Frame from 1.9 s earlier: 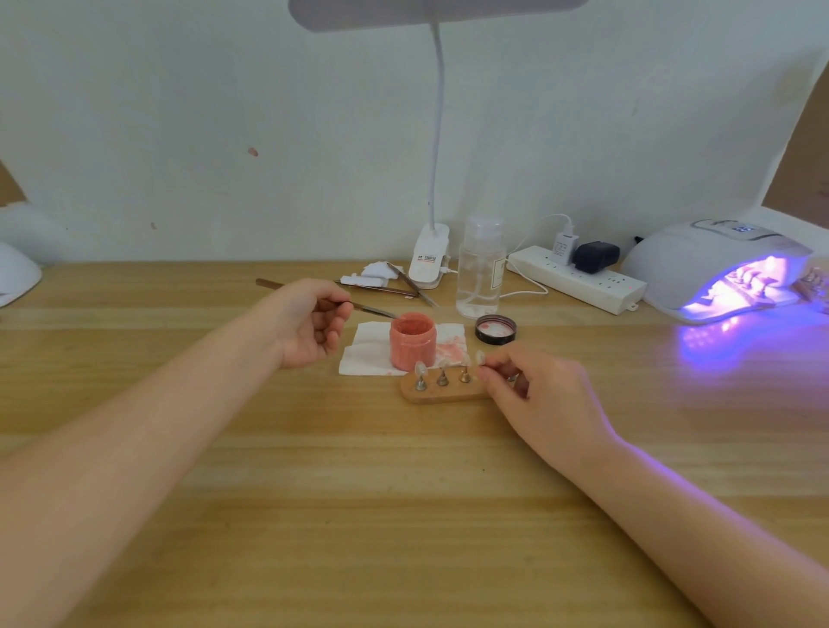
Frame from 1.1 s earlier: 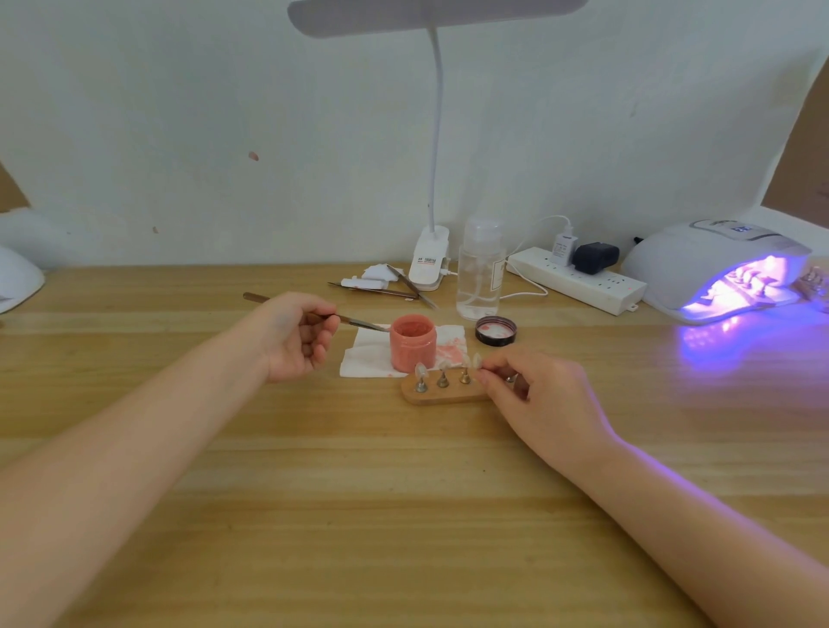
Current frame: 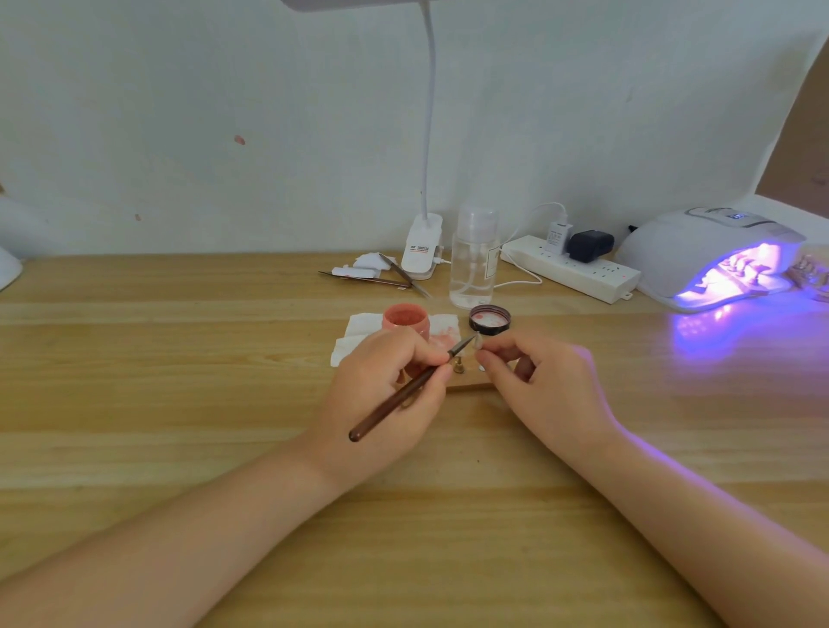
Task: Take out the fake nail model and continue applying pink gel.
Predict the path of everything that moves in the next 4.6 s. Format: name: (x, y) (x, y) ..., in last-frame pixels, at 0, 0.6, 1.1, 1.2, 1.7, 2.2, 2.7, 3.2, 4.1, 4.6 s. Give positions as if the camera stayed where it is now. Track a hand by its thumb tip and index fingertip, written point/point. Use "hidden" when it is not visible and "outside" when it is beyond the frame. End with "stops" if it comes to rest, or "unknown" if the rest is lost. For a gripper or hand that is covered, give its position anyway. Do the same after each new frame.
left hand: (448, 363)/(449, 359) (448, 363)/(449, 362) (442, 363)/(442, 360) (447, 365)/(449, 362) (438, 360)/(441, 357) (440, 362)/(449, 353) (433, 361)/(435, 362) (437, 374)/(436, 378) (445, 371)/(444, 368) (441, 367)/(438, 370)

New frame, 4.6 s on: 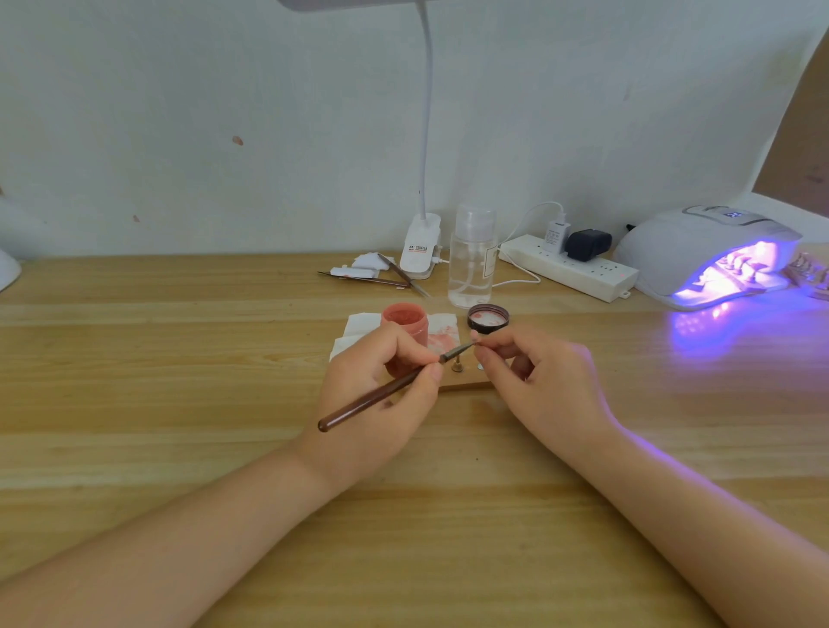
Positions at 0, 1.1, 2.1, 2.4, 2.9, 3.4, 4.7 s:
brown-handled nail brush: (396, 385) (372, 258) (323, 295) (311, 295) (310, 292) (310, 294) (379, 319)
left hand: (439, 366)/(436, 369) (388, 275)/(390, 284) (345, 303)/(333, 301) (334, 305)/(325, 304) (338, 300)/(328, 300) (336, 302)/(329, 302) (417, 308)/(418, 315)

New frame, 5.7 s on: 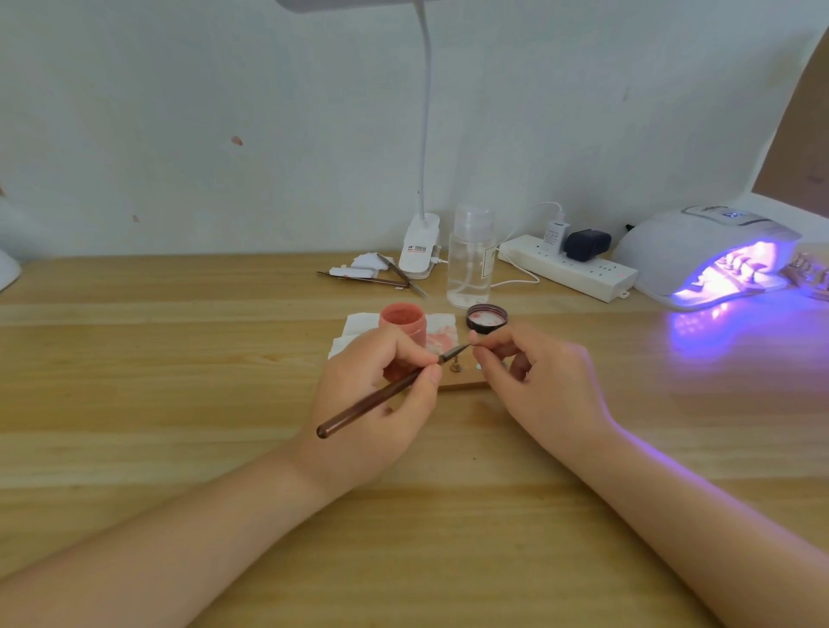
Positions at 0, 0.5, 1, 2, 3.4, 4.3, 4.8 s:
brown-handled nail brush: (394, 387) (397, 388) (383, 360) (386, 359) (355, 348) stops
fake nail on metal peg: (474, 342) (477, 340) (474, 340) (474, 343) (480, 358) stops
left hand: (439, 365)/(437, 367) (440, 372)/(437, 374) (428, 344)/(425, 357) (427, 347)/(427, 354) (385, 332)/(388, 341) stops
right hand: (479, 351)/(476, 347) (483, 350)/(479, 346) (479, 350)/(473, 344) (478, 351)/(472, 343) (477, 351)/(481, 371) (513, 382)/(523, 344) (483, 388)/(488, 346)

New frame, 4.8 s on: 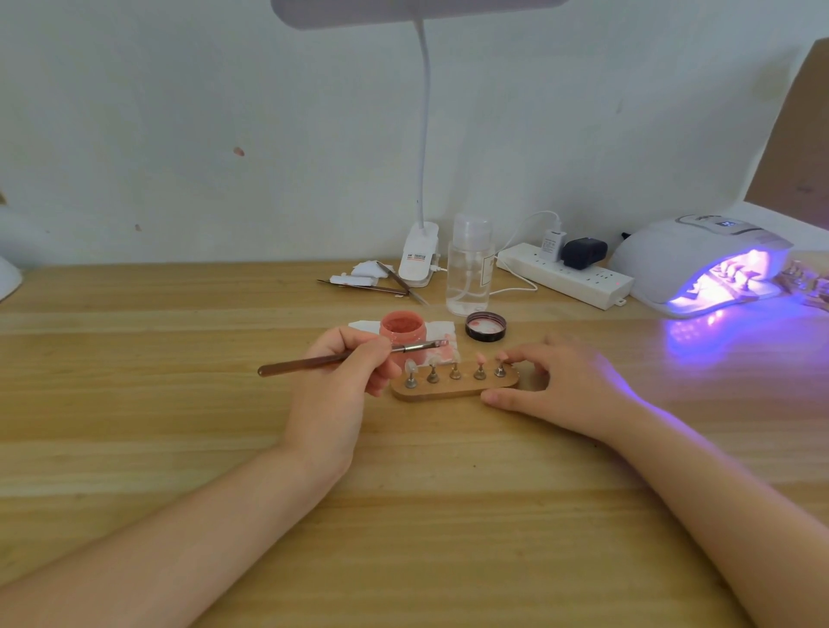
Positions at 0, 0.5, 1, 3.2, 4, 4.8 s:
brown-handled nail brush: (352, 357) (352, 357) (352, 357) (410, 404) (390, 387) (393, 402)
wooden nail display base: (455, 382) (482, 381) (466, 383) stops
fake nail on metal peg: (481, 368) (508, 366) (512, 362) hidden hidden hidden
fake nail on metal peg: (456, 369) (483, 366) (487, 363) (473, 350) stops
left hand: (380, 341)/(384, 352) (381, 340)/(385, 355) (382, 340)/(386, 354) (443, 375)/(438, 371) (438, 365)/(434, 367) (435, 377)/(432, 379)
right hand: (483, 396)/(487, 354) (511, 386)/(518, 356) (524, 343)/(548, 337) (477, 362)/(467, 354) stops

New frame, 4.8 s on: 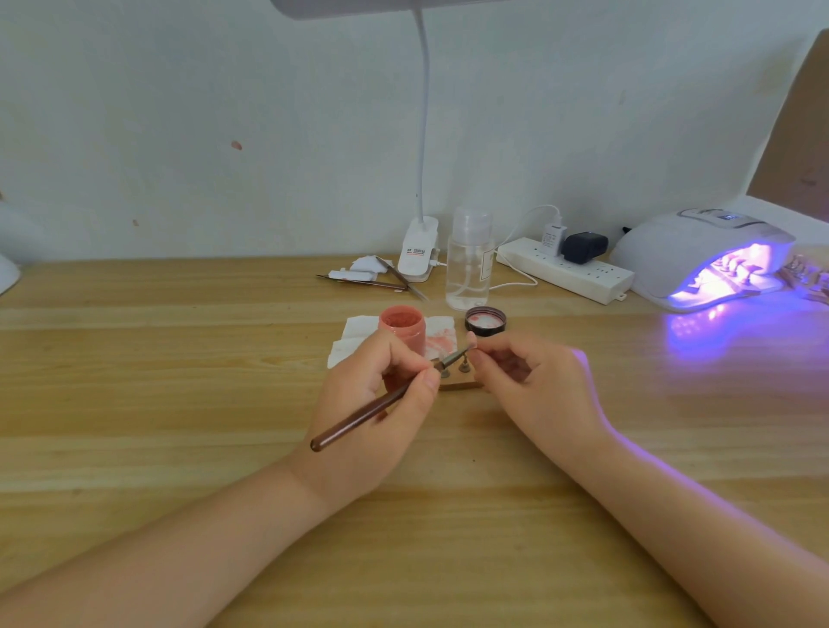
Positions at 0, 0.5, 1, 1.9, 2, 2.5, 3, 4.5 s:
brown-handled nail brush: (391, 396) (407, 396) (399, 402) (393, 382) (395, 390) (382, 378) (384, 392) (395, 384)
left hand: (433, 371)/(430, 373) (440, 373)/(439, 366) (436, 372)/(438, 370) (435, 362)/(436, 361) (437, 366)/(433, 370) (427, 355)/(426, 358) (428, 366)/(424, 372) (437, 365)/(441, 357)

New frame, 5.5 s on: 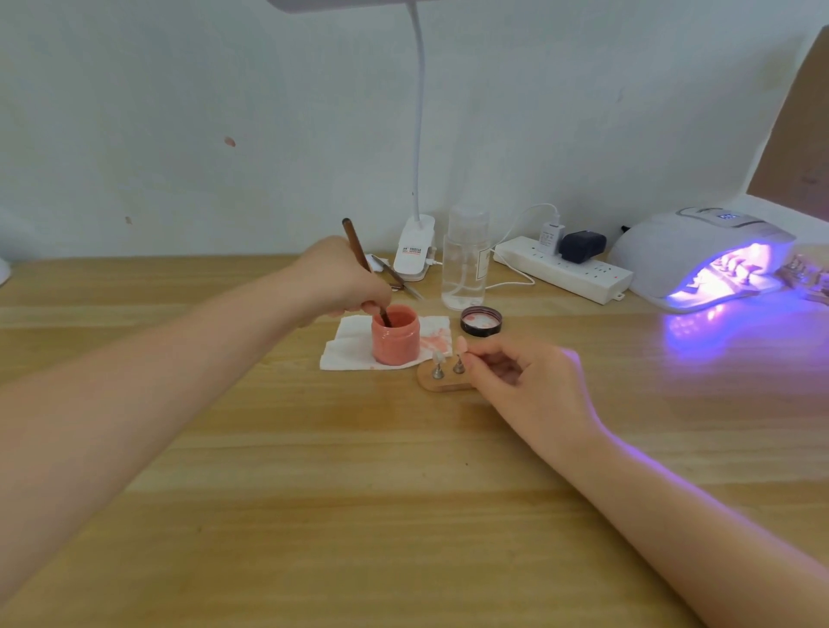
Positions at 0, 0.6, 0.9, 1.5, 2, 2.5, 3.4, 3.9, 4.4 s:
brown-handled nail brush: (368, 273) (312, 280) (306, 291) (307, 293) (304, 291) (295, 289) (369, 308) (381, 354) (393, 402)
left hand: (379, 301)/(378, 301) (338, 289)/(334, 291) (328, 297)/(318, 298) (332, 298)/(325, 300) (327, 297)/(319, 298) (317, 293)/(309, 294) (403, 296)/(402, 307) unknown

